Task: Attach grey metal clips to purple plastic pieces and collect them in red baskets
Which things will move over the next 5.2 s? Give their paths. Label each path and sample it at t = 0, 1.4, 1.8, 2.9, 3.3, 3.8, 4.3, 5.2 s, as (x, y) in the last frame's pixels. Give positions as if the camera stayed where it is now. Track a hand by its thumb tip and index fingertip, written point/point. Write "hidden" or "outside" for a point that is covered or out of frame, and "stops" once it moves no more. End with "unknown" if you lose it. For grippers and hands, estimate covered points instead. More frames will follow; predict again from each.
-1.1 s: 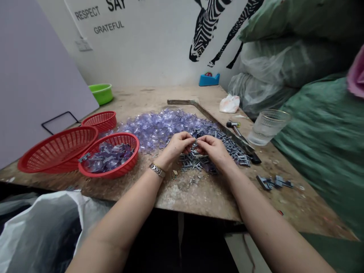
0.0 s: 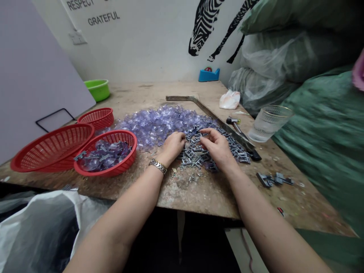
grey metal clip: (201, 134) (197, 139) (197, 138) (196, 138) (195, 140) stops
left hand: (184, 140)/(186, 142) (191, 139)/(187, 138) (193, 139)/(189, 142) (192, 140)/(187, 142) (189, 140)/(185, 140) (185, 140)/(184, 140) (187, 138)/(184, 139) (194, 141)/(189, 144)
right hand: (200, 138)/(199, 133) (195, 140)/(200, 138) (196, 140)/(200, 138) (195, 142)/(197, 135) (195, 143)/(195, 139) (196, 142)/(195, 145) (198, 140)/(199, 142) (196, 142)/(198, 143)

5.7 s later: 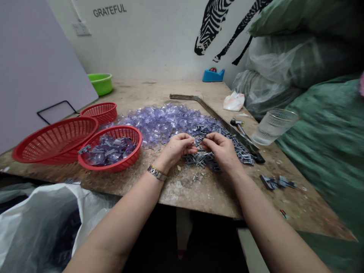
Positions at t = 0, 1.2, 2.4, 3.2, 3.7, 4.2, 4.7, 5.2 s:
grey metal clip: (202, 141) (200, 143) (197, 141) (197, 140) (198, 141) (198, 141) (194, 138) hidden
left hand: (197, 139)/(192, 141) (196, 142)/(192, 145) (201, 141)/(195, 145) (200, 143)/(194, 147) (200, 141)/(196, 146) (201, 142)/(195, 146) (199, 135)/(195, 142) (135, 110)/(137, 108)
right hand: (202, 140)/(205, 142) (202, 143)/(201, 147) (197, 145)/(196, 144) (197, 143)/(201, 146) (198, 143)/(201, 144) (198, 144)/(202, 145) (203, 138)/(205, 132) (199, 143)/(198, 142)

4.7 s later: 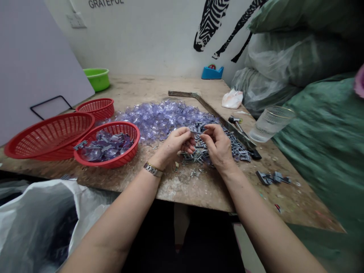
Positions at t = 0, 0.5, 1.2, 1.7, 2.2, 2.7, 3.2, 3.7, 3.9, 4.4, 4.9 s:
grey metal clip: hidden hidden (196, 142) (199, 138) (201, 137) (198, 136) (203, 135) (204, 136) (203, 136) (202, 137) (201, 137)
left hand: (197, 131)/(193, 138) (133, 105)/(135, 103) (187, 137)/(187, 137) (197, 143)/(195, 148) (195, 141)/(192, 144) (194, 140)/(195, 143) (185, 142)/(187, 146) (181, 141)/(184, 143) (173, 135)/(176, 135) (169, 134)/(172, 135) (173, 137)/(178, 131)
right hand: (202, 135)/(203, 128) (197, 139)/(196, 138) (195, 142)/(197, 144) (199, 137)/(202, 140) (202, 136)/(202, 138) (199, 137)/(202, 142) (203, 135)/(206, 138) (204, 136)/(204, 138) (203, 137)/(204, 138) (201, 139)/(202, 140) (201, 139)/(201, 139)

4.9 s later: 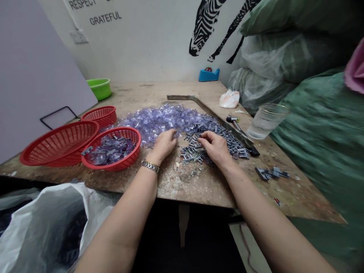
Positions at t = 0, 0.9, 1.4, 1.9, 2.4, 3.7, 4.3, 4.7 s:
translucent purple plastic piece: (176, 134) (189, 139) (193, 140) (192, 139) (194, 139) (191, 137) stops
left hand: (173, 139)/(177, 133) (191, 143)/(188, 141) (196, 138)/(190, 141) (192, 139)/(190, 139) (197, 134)/(193, 140) (190, 137)/(190, 142) (191, 134)/(189, 137) (191, 134)/(187, 137)

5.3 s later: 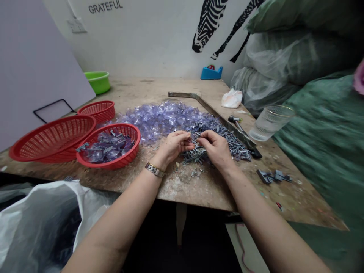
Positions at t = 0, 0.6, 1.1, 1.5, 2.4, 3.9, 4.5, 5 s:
left hand: (193, 134)/(189, 138) (194, 136)/(189, 140) (198, 134)/(193, 140) (195, 139)/(193, 143) (193, 141)/(191, 145) (196, 136)/(194, 144) (195, 142)/(193, 146) (195, 140)/(193, 145)
right hand: (198, 139)/(200, 142) (197, 141)/(199, 143) (196, 140)/(199, 140) (196, 141)/(192, 136) (196, 142)/(191, 141) (198, 139)/(198, 140) stops

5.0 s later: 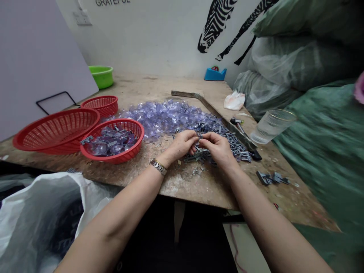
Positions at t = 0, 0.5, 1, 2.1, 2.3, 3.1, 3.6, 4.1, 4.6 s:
translucent purple plastic piece: hidden hidden hidden hidden hidden (200, 133) (201, 134) (189, 136) (190, 138)
left hand: (198, 139)/(196, 143) (199, 138)/(197, 143) (198, 139)/(195, 144) (179, 136)/(181, 137) (179, 138)/(181, 139) (200, 131)/(199, 132) (201, 134)/(197, 135) (193, 132)/(188, 134) (191, 134)/(189, 136)
right hand: (199, 141)/(200, 141) (201, 137)/(201, 137) (200, 138)/(202, 134) (200, 141)/(198, 143) (199, 142)/(197, 144) (205, 135)/(209, 133) (204, 136)/(205, 134) (200, 146)/(196, 143) (201, 146)/(199, 146)

